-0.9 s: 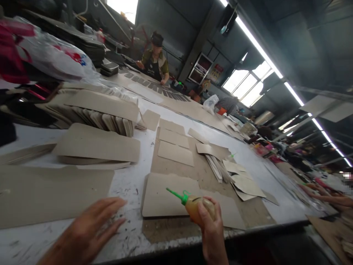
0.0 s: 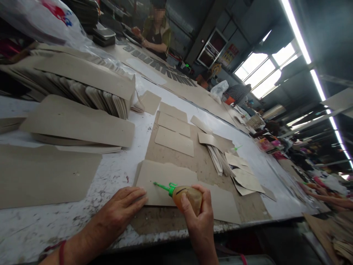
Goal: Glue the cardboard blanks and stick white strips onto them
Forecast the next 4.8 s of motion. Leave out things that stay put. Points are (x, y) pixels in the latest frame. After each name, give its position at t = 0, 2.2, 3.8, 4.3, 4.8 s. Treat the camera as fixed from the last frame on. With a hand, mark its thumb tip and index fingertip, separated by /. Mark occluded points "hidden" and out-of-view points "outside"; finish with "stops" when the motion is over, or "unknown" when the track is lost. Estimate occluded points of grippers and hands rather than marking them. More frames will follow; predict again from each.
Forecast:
glue squeeze bottle with green nozzle: (186, 198) hidden (212, 193) (187, 185) (188, 186)

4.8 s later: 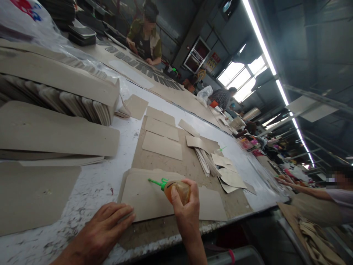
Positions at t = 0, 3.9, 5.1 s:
glue squeeze bottle with green nozzle: (176, 192) (186, 211) (173, 204)
left hand: (119, 223)/(134, 219) outside/(89, 243) (132, 212)/(138, 206)
right hand: (176, 188)/(181, 183) (189, 204)/(193, 197) (172, 199)/(179, 194)

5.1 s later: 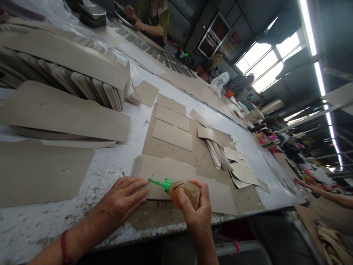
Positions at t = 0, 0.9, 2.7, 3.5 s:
glue squeeze bottle with green nozzle: (184, 194) (216, 209) (176, 177) (210, 185)
left hand: (142, 196)/(148, 192) (143, 198)/(150, 192) (142, 201)/(149, 196) (144, 206)/(151, 197)
right hand: (183, 189)/(189, 184) (219, 202)/(223, 200) (173, 175)/(181, 169) (209, 180)/(214, 178)

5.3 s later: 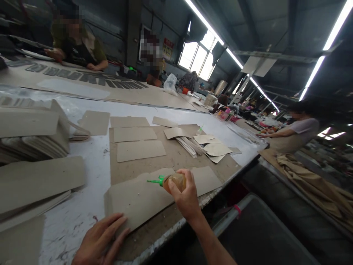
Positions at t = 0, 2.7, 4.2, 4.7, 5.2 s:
glue squeeze bottle with green nozzle: (174, 183) (187, 186) hidden (176, 174) (177, 191)
grey cardboard blank: (143, 199) (148, 199) hidden outside outside
right hand: (172, 181)/(176, 174) (192, 178)/(191, 179) unknown

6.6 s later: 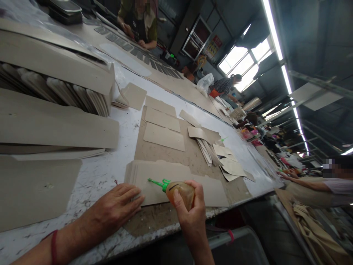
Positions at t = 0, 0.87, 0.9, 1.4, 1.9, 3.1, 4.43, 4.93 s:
glue squeeze bottle with green nozzle: (180, 194) (211, 199) (211, 199) (208, 193) (192, 199) (199, 184) (206, 185) (207, 185)
left hand: (139, 202)/(144, 201) (131, 203)/(144, 203) (131, 202)/(144, 203) (129, 201)/(147, 202) unknown
right hand: (178, 191)/(184, 185) (211, 194)/(216, 193) (211, 194)/(216, 192) (208, 189)/(212, 186) (191, 196)/(196, 190) (198, 181)/(202, 177) (205, 181)/(209, 178) (206, 181)/(210, 179)

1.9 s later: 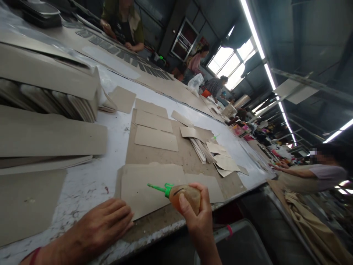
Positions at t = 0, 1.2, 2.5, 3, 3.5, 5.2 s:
glue squeeze bottle with green nozzle: (184, 198) (192, 182) (199, 183) (200, 182) (198, 186) (201, 190)
right hand: (183, 195)/(188, 188) (190, 179)/(194, 175) (197, 179)/(201, 176) (198, 179)/(202, 176) (207, 179)/(205, 180) (211, 184)/(203, 184)

